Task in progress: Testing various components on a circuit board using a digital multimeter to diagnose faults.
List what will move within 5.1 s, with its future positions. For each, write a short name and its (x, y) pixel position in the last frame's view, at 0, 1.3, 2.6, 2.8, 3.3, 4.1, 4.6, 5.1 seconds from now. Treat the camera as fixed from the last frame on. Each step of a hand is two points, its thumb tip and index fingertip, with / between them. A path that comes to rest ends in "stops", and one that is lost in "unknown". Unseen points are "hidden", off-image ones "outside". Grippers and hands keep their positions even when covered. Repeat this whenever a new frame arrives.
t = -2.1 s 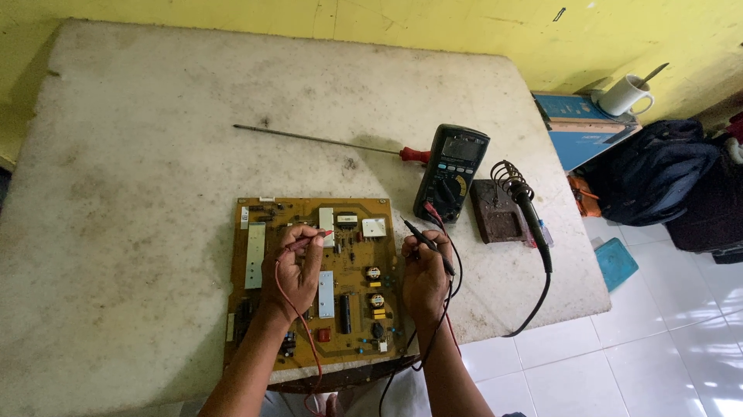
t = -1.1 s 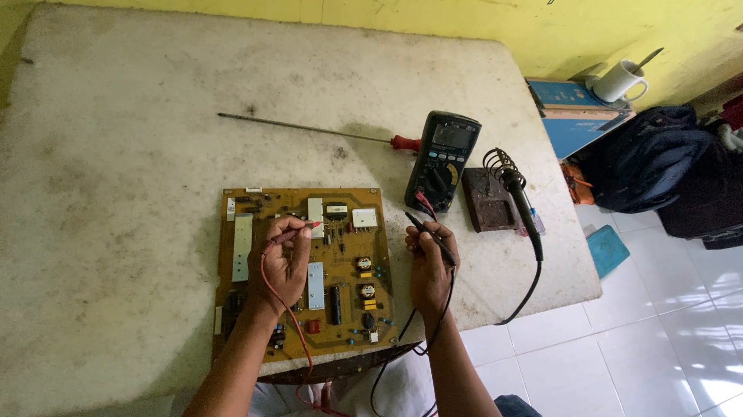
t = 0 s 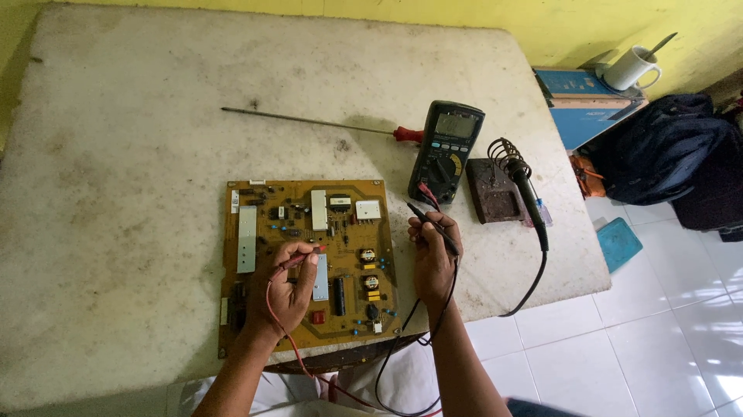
red multimeter probe: (300, 258) (202, 265) (223, 263) (222, 263) (212, 295) (214, 303) (234, 211) (237, 213)
black multimeter probe: (433, 226) (416, 244) (425, 240) (424, 240) (364, 301) (316, 310) (320, 269) (302, 225)
left hand: (313, 255)/(311, 251) (212, 259)/(208, 257) (232, 261)/(228, 258) (228, 263)/(226, 260) (213, 301)/(218, 290) (214, 306)/(223, 296) (241, 208)/(245, 204) (246, 205)/(250, 209)
right hand: (427, 226)/(429, 216) (402, 241)/(402, 225) (410, 240)/(414, 225) (412, 240)/(413, 224) (347, 294)/(336, 275) (305, 313)/(308, 307) (317, 270)/(320, 264) (295, 224)/(298, 219)

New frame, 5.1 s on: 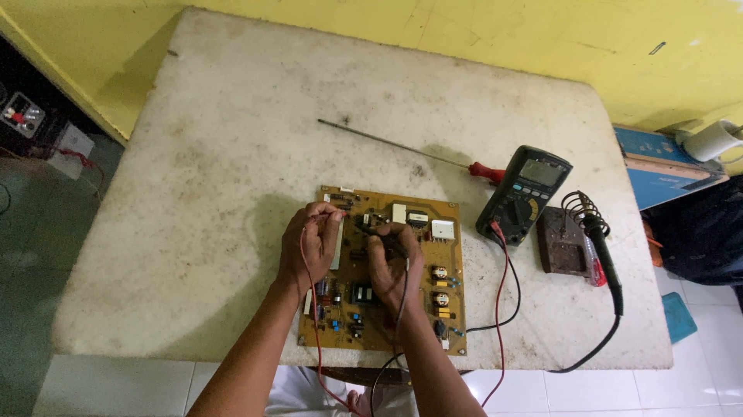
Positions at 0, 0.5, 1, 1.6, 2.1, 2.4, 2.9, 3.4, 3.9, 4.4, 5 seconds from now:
black multimeter probe: (381, 239) (382, 238) (379, 238) (379, 236) (453, 240) (512, 281) stops
right hand: (375, 237)/(378, 232) (377, 234)/(380, 229) (373, 233)/(377, 229) (372, 234)/(376, 229) (441, 235)/(448, 235) (507, 276)/(514, 273) (519, 282)/(520, 277) stops

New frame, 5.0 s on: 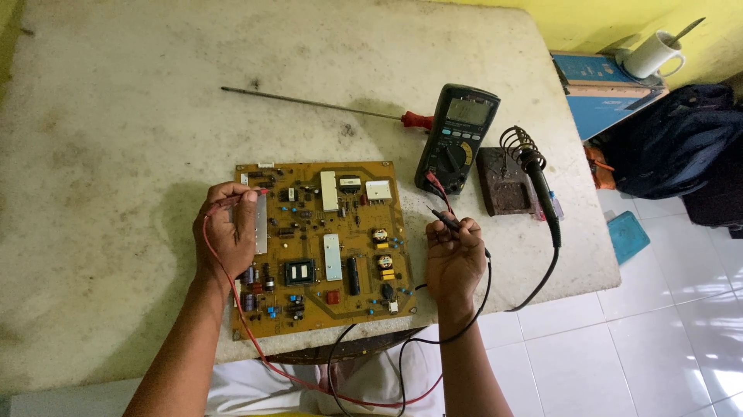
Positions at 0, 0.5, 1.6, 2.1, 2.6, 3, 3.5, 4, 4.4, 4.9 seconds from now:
red multimeter probe: (240, 197) (240, 198) (204, 265) (208, 328) (222, 338) stops
black multimeter probe: (457, 229) (458, 243) (428, 317) (352, 308) (305, 306) stops
left hand: (248, 194)/(247, 194) (248, 195)/(247, 194) (210, 265)/(216, 257) (216, 332)/(222, 317) (230, 342)/(233, 329) (232, 341)/(235, 331) (232, 343)/(234, 333) (231, 333)/(231, 334) (234, 331)/(233, 329) (230, 337)/(231, 330)
right hand: (464, 233)/(464, 228) (462, 248)/(457, 238) (414, 289)/(415, 282) (327, 311)/(331, 306) (287, 307)/(290, 302) (281, 310)/(284, 303) stops

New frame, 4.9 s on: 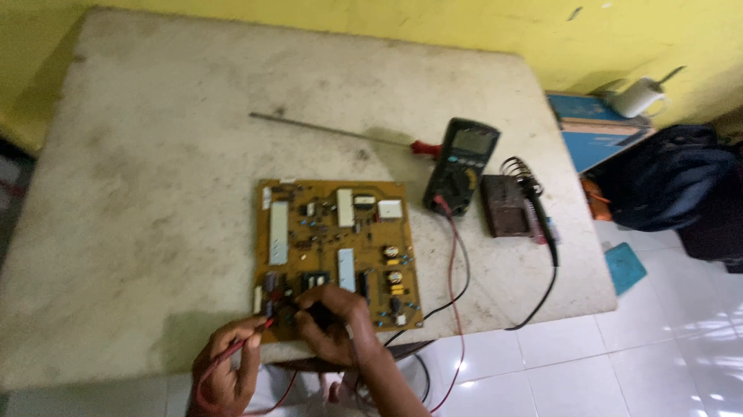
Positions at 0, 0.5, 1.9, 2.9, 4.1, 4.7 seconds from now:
red multimeter probe: (244, 339) (250, 333) (251, 331) (242, 314) (266, 212) (268, 213)
black multimeter probe: (322, 313) (320, 320) (317, 321) (326, 312) (325, 228) (322, 226)
left hand: (252, 342)/(252, 336) (258, 336)/(258, 327) (258, 335)/(262, 323) (248, 319)/(246, 309) (276, 210)/(276, 211) (278, 209)/(277, 212)
right hand: (302, 314)/(302, 309) (302, 325)/(306, 319) (301, 326)/(305, 320) (310, 314)/(314, 311) (310, 225)/(316, 221) (306, 226)/(308, 218)

